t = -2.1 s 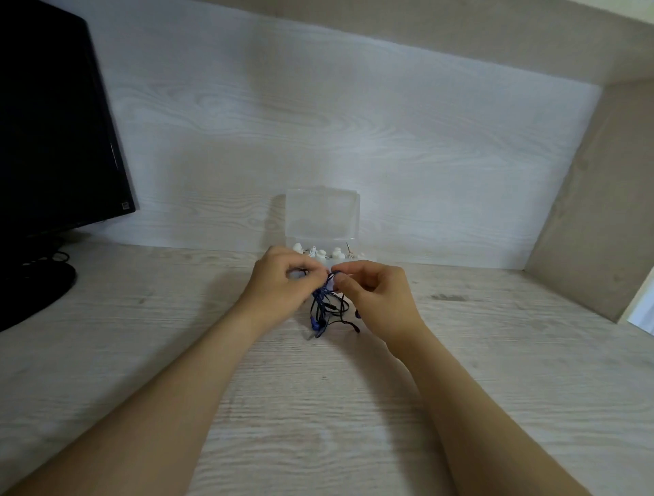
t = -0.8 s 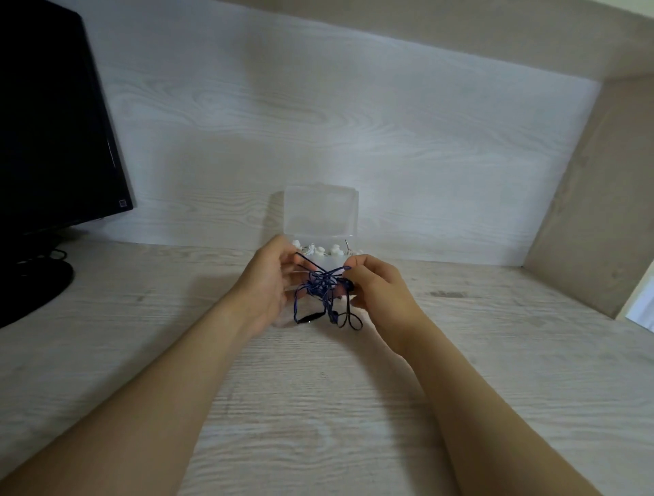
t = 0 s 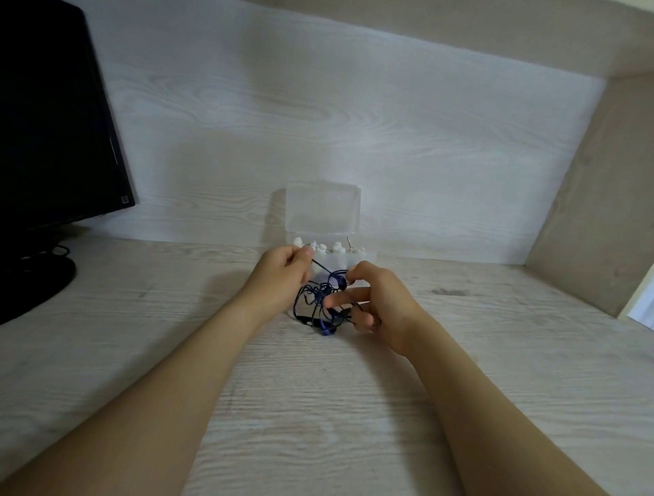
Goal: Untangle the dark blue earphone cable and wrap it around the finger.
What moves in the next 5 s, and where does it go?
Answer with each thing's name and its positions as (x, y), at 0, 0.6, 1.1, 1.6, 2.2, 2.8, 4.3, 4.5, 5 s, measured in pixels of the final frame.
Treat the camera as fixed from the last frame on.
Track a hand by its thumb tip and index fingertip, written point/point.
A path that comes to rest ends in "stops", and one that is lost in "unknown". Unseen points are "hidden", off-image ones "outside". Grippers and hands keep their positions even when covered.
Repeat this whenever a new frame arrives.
dark blue wired earphones: (322, 300) (329, 301) (331, 300) (330, 307) (331, 309) (329, 309) (340, 287) (337, 286) (334, 298)
left hand: (312, 245)/(309, 276) (300, 254)/(307, 271) (298, 254)/(309, 255) (315, 284)/(318, 284) (283, 269)/(308, 269) (277, 265)/(292, 268) (329, 266)/(330, 276) (327, 266)/(324, 285) (336, 276)/(334, 281)
right hand: (350, 280)/(346, 283) (336, 271)/(340, 272) (351, 270)/(343, 265) (361, 276)/(341, 275) (351, 285)/(343, 269) (349, 300)/(338, 280) (346, 276)/(344, 269) (352, 275)/(339, 267) (334, 278)/(332, 279)

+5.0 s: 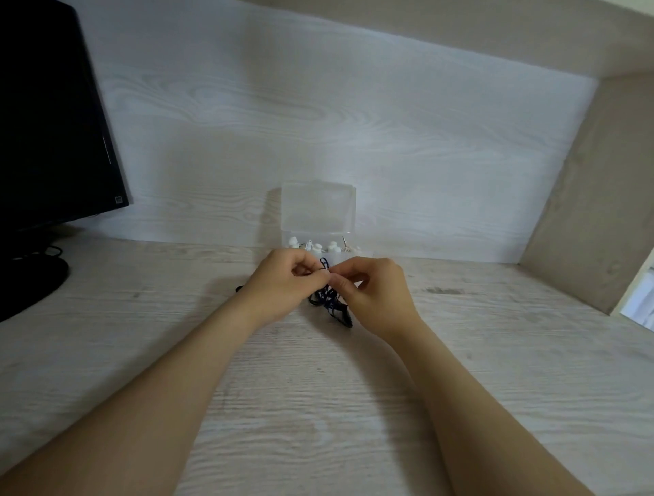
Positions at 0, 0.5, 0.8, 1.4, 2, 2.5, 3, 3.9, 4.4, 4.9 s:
dark blue wired earphones: (329, 297) (329, 290) (327, 298) (330, 283) (330, 321) (326, 312) (325, 291) (320, 298) (333, 305) (323, 296)
left hand: (331, 275)/(328, 280) (320, 268)/(315, 285) (326, 265)/(325, 285) (299, 268)/(292, 290) (303, 276)/(324, 283) (303, 274)/(316, 286) (300, 275)/(315, 285) (313, 274)/(312, 285) (321, 311)/(328, 294) (300, 285)/(328, 283)
right hand: (329, 276)/(327, 278) (343, 273)/(336, 277) (332, 274)/(324, 273) (360, 259)/(365, 241) (310, 290)/(320, 288) (345, 259)/(345, 274) (358, 256)/(356, 272) (392, 244)/(385, 242) (398, 257)/(404, 244) (358, 276)/(355, 261)

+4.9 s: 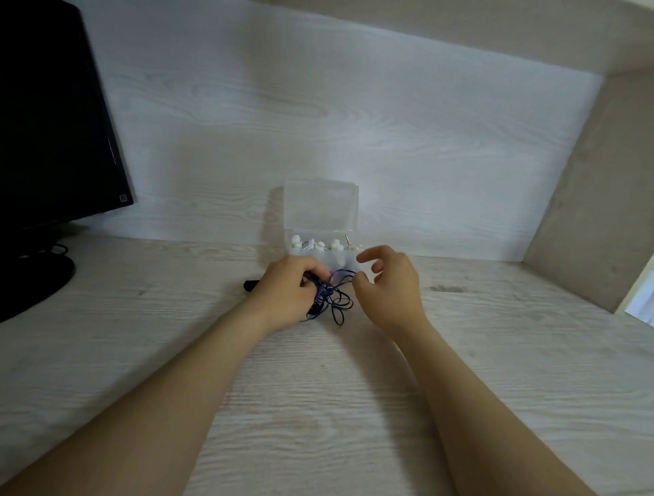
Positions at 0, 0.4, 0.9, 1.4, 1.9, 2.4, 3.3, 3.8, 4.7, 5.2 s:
dark blue wired earphones: (326, 294) (323, 281) (329, 271) (351, 269) (337, 268) (336, 281) (338, 277) (329, 286) (326, 272) (317, 269)
left hand: (304, 283)/(331, 280) (314, 266)/(319, 260) (320, 244)/(321, 254) (337, 262)/(321, 261) (317, 248)/(323, 250) (341, 273)/(314, 251) (319, 272)/(330, 276) (320, 266)/(332, 273) (311, 256)/(317, 266) (290, 251)/(304, 267)
right hand: (361, 273)/(358, 259) (333, 279)/(331, 273) (351, 252)/(341, 279) (362, 239)/(346, 263) (354, 254)/(348, 257) (359, 248)/(351, 253) (353, 260)/(354, 249) (348, 285)/(334, 262) (351, 282)/(331, 264) (372, 244)/(368, 245)

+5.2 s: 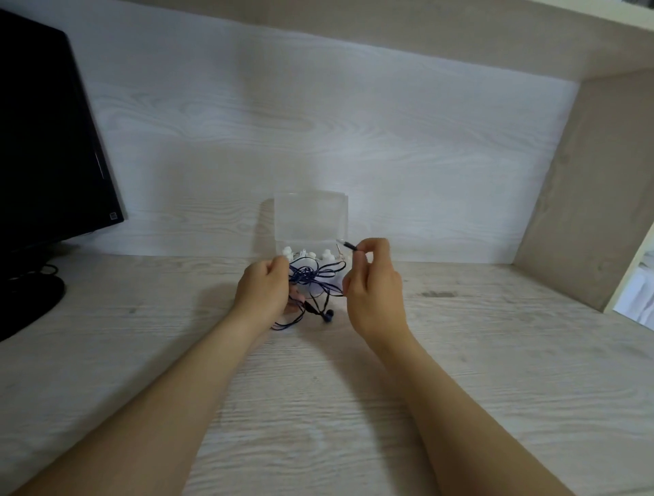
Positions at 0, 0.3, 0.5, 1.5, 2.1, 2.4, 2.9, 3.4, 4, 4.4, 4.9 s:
dark blue wired earphones: (308, 280) (300, 273) (295, 272) (309, 273) (298, 278) (307, 287) (332, 282) (332, 285) (332, 293) (320, 296) (316, 287)
left hand: (281, 263)/(295, 279) (271, 257)/(283, 266) (265, 254)/(276, 263) (306, 261)/(306, 256) (298, 255)/(297, 247) (313, 259)/(314, 257) (317, 271)/(315, 259) (306, 259)/(318, 265) (318, 277)/(322, 268) (297, 255)/(302, 252) (280, 253)/(276, 261)
right hand: (361, 254)/(356, 255) (376, 268)/(377, 249) (376, 273)/(360, 268) (334, 278)/(325, 290) (321, 280)/(318, 300) (318, 276)/(334, 258) (355, 259)/(344, 260) (352, 259)/(338, 271) (352, 261)/(347, 248) (328, 280)/(319, 281) (337, 268)/(327, 280)

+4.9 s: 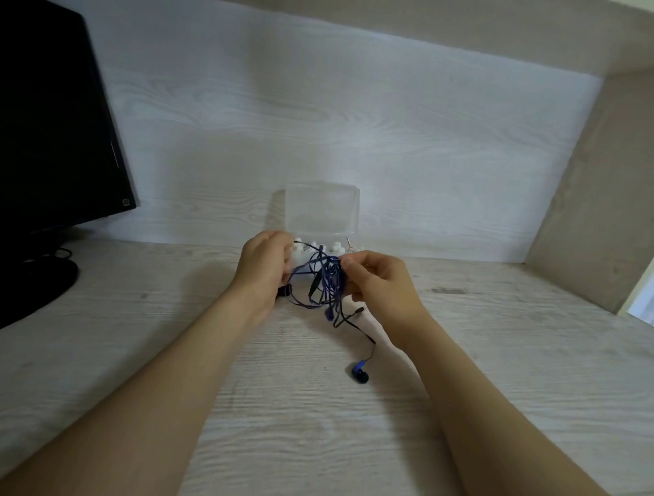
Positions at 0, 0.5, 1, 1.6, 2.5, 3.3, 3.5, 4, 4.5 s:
left hand: (293, 244)/(288, 251) (317, 253)/(315, 260) (315, 244)/(305, 261) (310, 252)/(317, 251) (323, 267)/(326, 258) (316, 275)/(329, 267) (318, 267)/(328, 279) (331, 271)/(333, 277) (321, 264)/(326, 261)
right hand: (349, 260)/(338, 272) (349, 278)/(331, 271) (336, 283)/(336, 293) (364, 287)/(343, 287) (341, 274)/(332, 281) (340, 272)/(329, 267) (342, 269)/(331, 278) (344, 269)/(327, 275) (348, 259)/(342, 268)

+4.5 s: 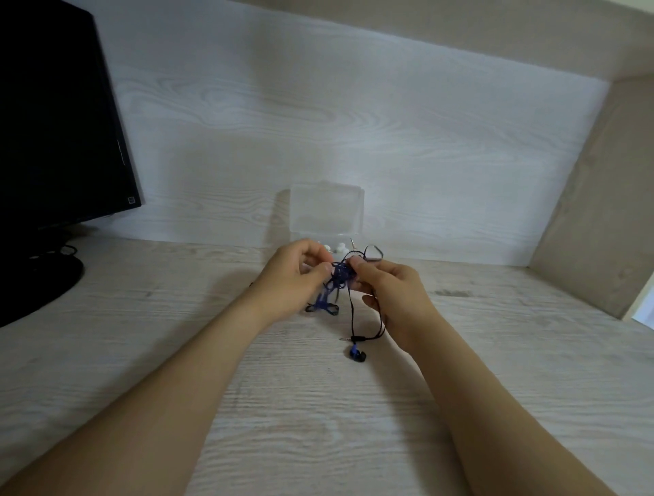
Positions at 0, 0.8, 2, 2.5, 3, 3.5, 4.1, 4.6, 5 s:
dark blue wired earphones: (338, 280) (345, 275) (356, 277) (353, 285) (353, 284) (347, 283) (350, 287) (343, 275) (343, 283)
left hand: (326, 265)/(331, 262) (337, 270)/(342, 267) (341, 270)/(352, 261) (343, 270)/(347, 275) (341, 259)/(344, 270) (325, 256)/(338, 247) (344, 271)/(347, 270) (321, 245)/(328, 248) (336, 266)/(344, 260)
right hand: (353, 260)/(347, 269) (349, 266)/(344, 271) (361, 267)/(352, 268) (355, 272)/(348, 279) (360, 267)/(353, 274) (362, 263)/(356, 273) (365, 267)/(357, 278) (368, 267)/(352, 278) (359, 261)/(350, 277)

